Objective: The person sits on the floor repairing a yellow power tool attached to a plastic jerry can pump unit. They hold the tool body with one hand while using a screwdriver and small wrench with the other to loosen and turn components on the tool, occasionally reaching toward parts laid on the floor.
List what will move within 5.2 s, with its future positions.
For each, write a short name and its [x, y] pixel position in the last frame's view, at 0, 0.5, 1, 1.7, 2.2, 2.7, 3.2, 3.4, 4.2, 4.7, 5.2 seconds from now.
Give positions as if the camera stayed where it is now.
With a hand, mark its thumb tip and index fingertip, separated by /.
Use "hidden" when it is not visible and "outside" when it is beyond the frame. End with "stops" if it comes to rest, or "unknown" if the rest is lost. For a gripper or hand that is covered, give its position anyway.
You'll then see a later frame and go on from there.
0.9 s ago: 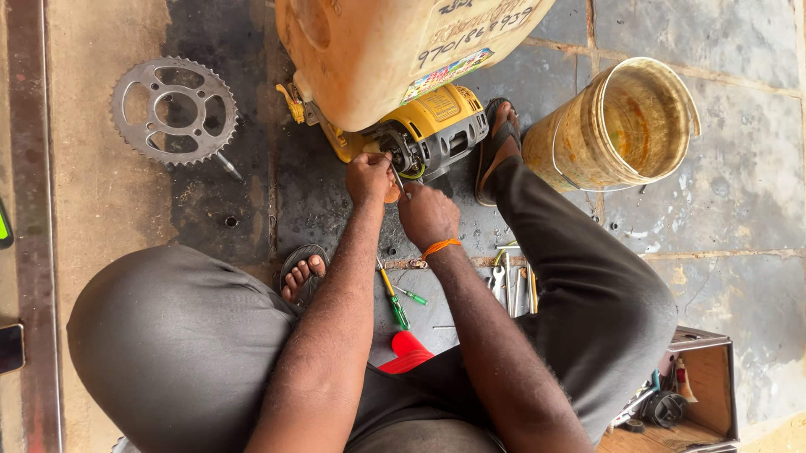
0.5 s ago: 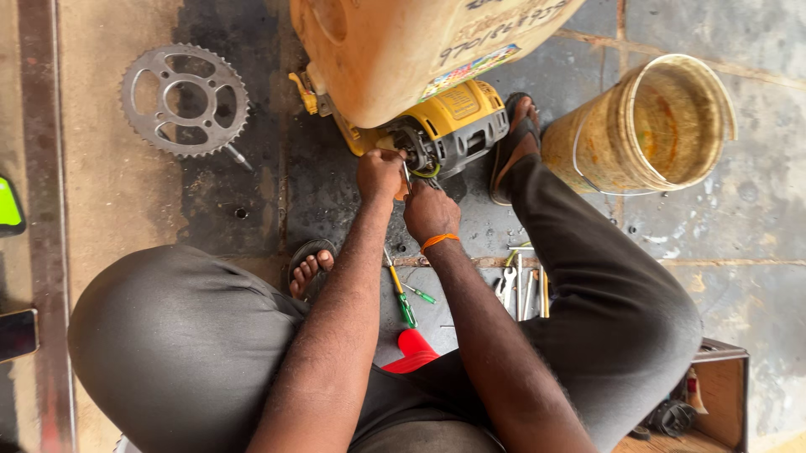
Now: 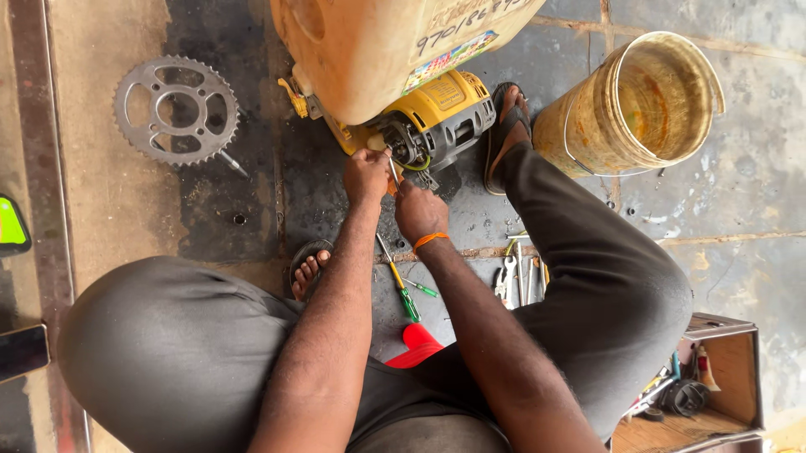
small metal wrench: [394, 172] [412, 171] [398, 174] [404, 178] [404, 176] [394, 180] [401, 175] [403, 176] [399, 176] [388, 175] [403, 176]
right hand: [399, 196]/[403, 193] [420, 182]/[420, 184] [402, 192]/[404, 195] [409, 194]/[414, 196] [415, 195]/[419, 198] [397, 193]/[397, 192] [408, 197]/[410, 195] [412, 194]/[414, 193] [405, 200]/[410, 202] [395, 195]/[397, 198] [413, 197]/[417, 200]

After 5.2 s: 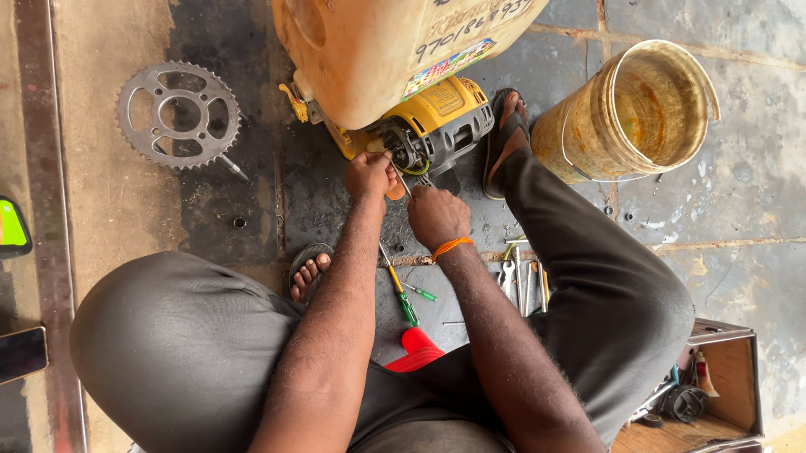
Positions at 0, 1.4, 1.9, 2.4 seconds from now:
right hand: [411, 201]/[416, 204] [395, 202]/[401, 205] [420, 188]/[427, 194] [414, 209]/[417, 213]

